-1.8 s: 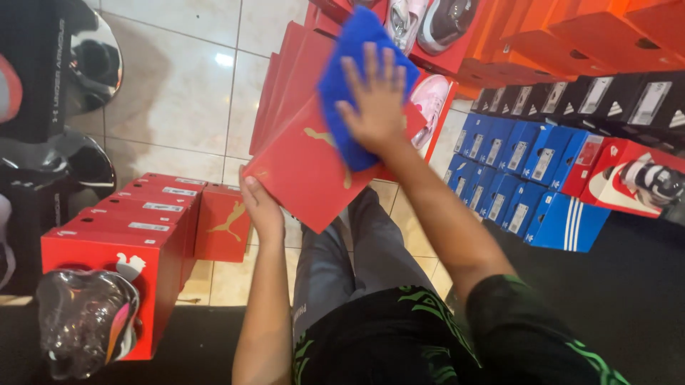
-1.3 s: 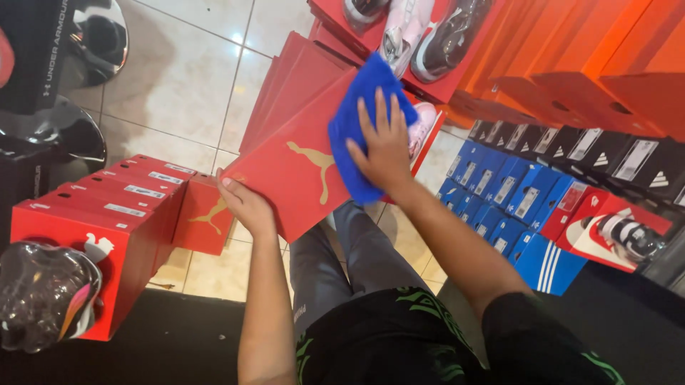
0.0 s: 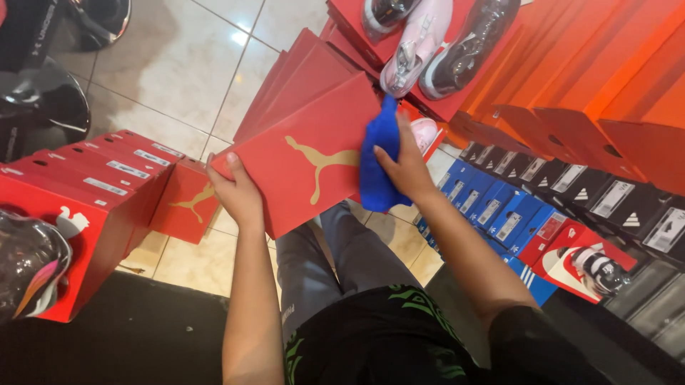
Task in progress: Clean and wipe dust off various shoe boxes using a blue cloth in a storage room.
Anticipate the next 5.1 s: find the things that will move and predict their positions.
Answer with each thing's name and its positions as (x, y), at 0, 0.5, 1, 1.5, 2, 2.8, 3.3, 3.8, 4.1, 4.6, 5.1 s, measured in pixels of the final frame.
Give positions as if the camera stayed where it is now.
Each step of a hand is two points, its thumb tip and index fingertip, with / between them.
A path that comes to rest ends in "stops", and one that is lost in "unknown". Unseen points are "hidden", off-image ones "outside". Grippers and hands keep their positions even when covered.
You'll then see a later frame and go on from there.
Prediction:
blue cloth: (382, 158) (309, 118) (344, 96) (237, 157) (301, 120) (310, 120) (350, 98) (278, 158) (343, 134) (320, 167) (268, 180)
left hand: (231, 154)/(211, 152) (233, 156)/(215, 155) (236, 156)/(197, 155) (237, 166)/(193, 158) (215, 167)/(199, 155) (234, 157)/(207, 151) (230, 158)/(203, 150) (194, 184)/(174, 173) (189, 199)/(189, 169) (185, 197)/(208, 162) (175, 231)/(193, 186)
right hand: (376, 149)/(396, 111) (267, 100)/(300, 112) (308, 86)/(329, 85) (188, 156)/(212, 158) (267, 110)/(301, 116) (277, 105)/(302, 103) (331, 77)/(349, 76) (260, 186)/(233, 161) (327, 154)/(316, 119) (322, 199)/(289, 189) (273, 211)/(228, 185)

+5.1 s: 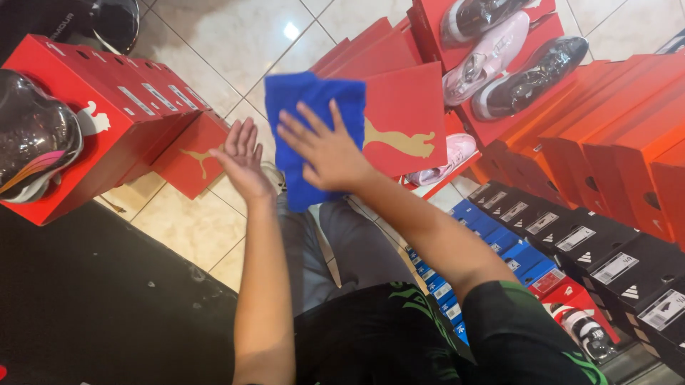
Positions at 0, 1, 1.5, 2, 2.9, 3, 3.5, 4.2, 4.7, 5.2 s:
blue cloth: (314, 137) (423, 116) (408, 130) (365, 143) (307, 147) (311, 145) (307, 172) (304, 157) (305, 169) (312, 187)
left hand: (208, 154)/(237, 121) (296, 166)/(286, 151) (293, 167)/(284, 153) (293, 171)/(284, 157) (316, 140)/(276, 117) (293, 119)/(260, 103) (299, 158)/(280, 138) (287, 125)/(272, 102) (299, 154)/(282, 133) (306, 175)/(286, 159)
right hand: (307, 171)/(276, 128) (402, 135)/(403, 91) (381, 164)/(379, 123) (346, 181)/(329, 147) (355, 132)/(375, 88) (351, 133)/(375, 85) stops

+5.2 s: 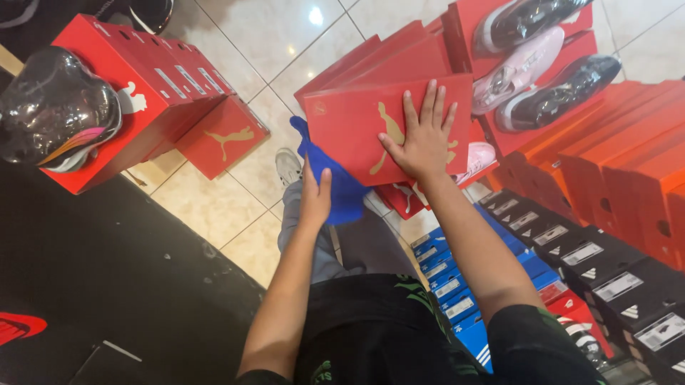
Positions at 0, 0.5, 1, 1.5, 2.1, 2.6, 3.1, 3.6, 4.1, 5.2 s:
blue cloth: (332, 180) (338, 163) (410, 126) (408, 160) (441, 171) (345, 184) (342, 184) (428, 173) (366, 180) (449, 152)
red Puma shoe box: (387, 130) (389, 128) (404, 128) (398, 135) (402, 140) (407, 137) stops
left hand: (327, 168)/(309, 150) (322, 142)/(301, 120) (393, 105)/(408, 82) (370, 94)/(351, 96) (368, 101)/(356, 88) (372, 100)/(360, 89) stops
right hand: (376, 135)/(405, 91) (378, 132)/(406, 88) (423, 133)/(443, 105) (376, 171)/(423, 169) (441, 172)/(435, 160) (350, 178)/(350, 176) (356, 179)/(355, 183) (443, 167)/(439, 162) (372, 171)/(380, 182) (417, 138)/(468, 145)

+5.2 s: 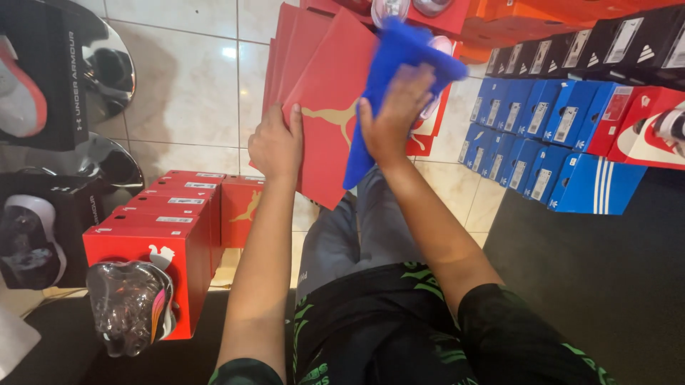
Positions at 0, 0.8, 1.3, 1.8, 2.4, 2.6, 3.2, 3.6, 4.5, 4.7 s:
blue cloth: (396, 86) (319, 81) (340, 79) (383, 66) (475, 43) (495, 63) (373, 157) (377, 159) (338, 207) (382, 154)
red Puma shoe box: (348, 112) (329, 118) (329, 118) (332, 106) (364, 143) (373, 166) (350, 134) (351, 148) (348, 154) (348, 160)
left hand: (295, 107)/(281, 112) (217, 134)/(205, 113) (243, 168)/(218, 154) (277, 134)/(260, 121) (373, 238)/(352, 230) (374, 250)/(352, 243) (316, 215)/(318, 200) (321, 224)/(324, 208) (318, 233)/(314, 216) (320, 233)/(314, 215)
right hand: (361, 98)/(405, 66) (290, 108)/(301, 52) (305, 88)/(325, 40) (379, 11)/(382, 4) (501, 51)/(497, 22) (518, 73)/(516, 41) (366, 197)/(340, 175) (378, 188)/(369, 159) (342, 241)/(309, 215) (375, 183)/(353, 147)

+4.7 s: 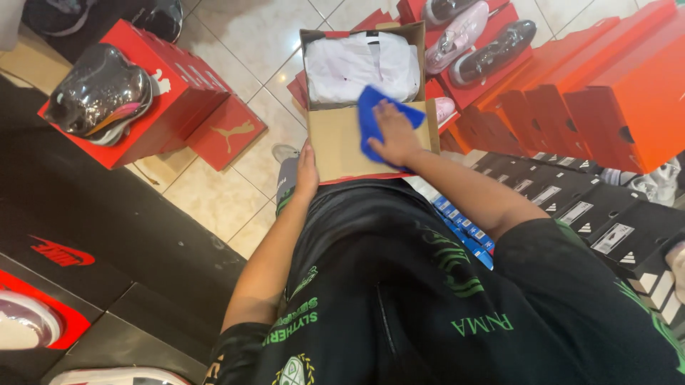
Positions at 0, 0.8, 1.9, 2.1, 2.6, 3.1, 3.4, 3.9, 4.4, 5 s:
blue cloth: (385, 126) (390, 124) (338, 138) (351, 143) (339, 142) (335, 145) (363, 148) (375, 141) (378, 147) (358, 156)
left hand: (309, 142)/(312, 133) (310, 141)/(311, 133) (310, 142)/(312, 135) (312, 146)/(314, 140) (313, 147)/(314, 145) (309, 148)/(312, 146) (313, 150)/(315, 147) stops
right hand: (367, 142)/(371, 108) (372, 138)/(378, 107) (325, 167)/(316, 130) (348, 168)/(332, 137) (328, 169)/(318, 136) (320, 162)/(318, 142) (355, 156)/(349, 143) (369, 163)/(358, 132) (371, 169)/(359, 139) (362, 179)/(342, 157)

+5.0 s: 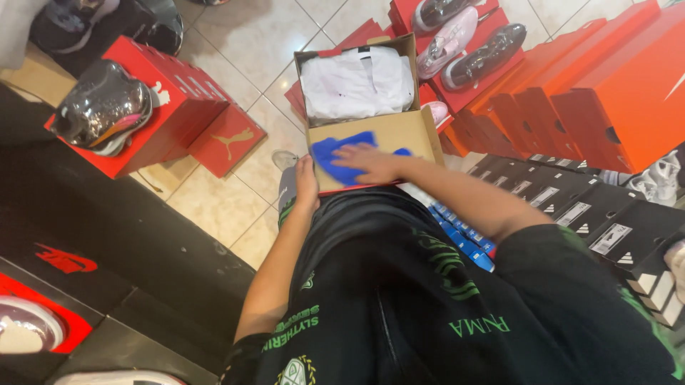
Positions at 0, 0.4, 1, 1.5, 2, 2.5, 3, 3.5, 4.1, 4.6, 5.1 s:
blue cloth: (348, 157) (356, 145) (364, 149) (390, 141) (391, 149) (350, 150) (441, 135) (412, 154) (407, 143) (318, 193) (266, 166)
red Puma shoe box: (365, 115) (365, 118) (365, 126) (366, 126) (365, 128) (365, 127) (361, 105) (354, 92) (354, 88) (250, 171) (223, 160)
left hand: (307, 156)/(310, 153) (310, 156)/(311, 153) (309, 160)/(311, 159) (310, 160)/(312, 157) (308, 157)/(311, 154) (310, 154)/(310, 151) (294, 123)/(305, 123) (305, 110)/(302, 111) (313, 87)/(298, 95) (218, 196)/(217, 197) (207, 185)/(207, 184)
right hand: (352, 180)/(332, 159) (343, 166)/(339, 133) (353, 169)/(344, 138) (377, 160)/(367, 128) (375, 166)/(372, 133) (344, 167)/(331, 145) (454, 126)/(439, 86) (414, 117)/(404, 117) (399, 107)/(401, 111) (295, 181)/(305, 161) (252, 149)/(263, 143)

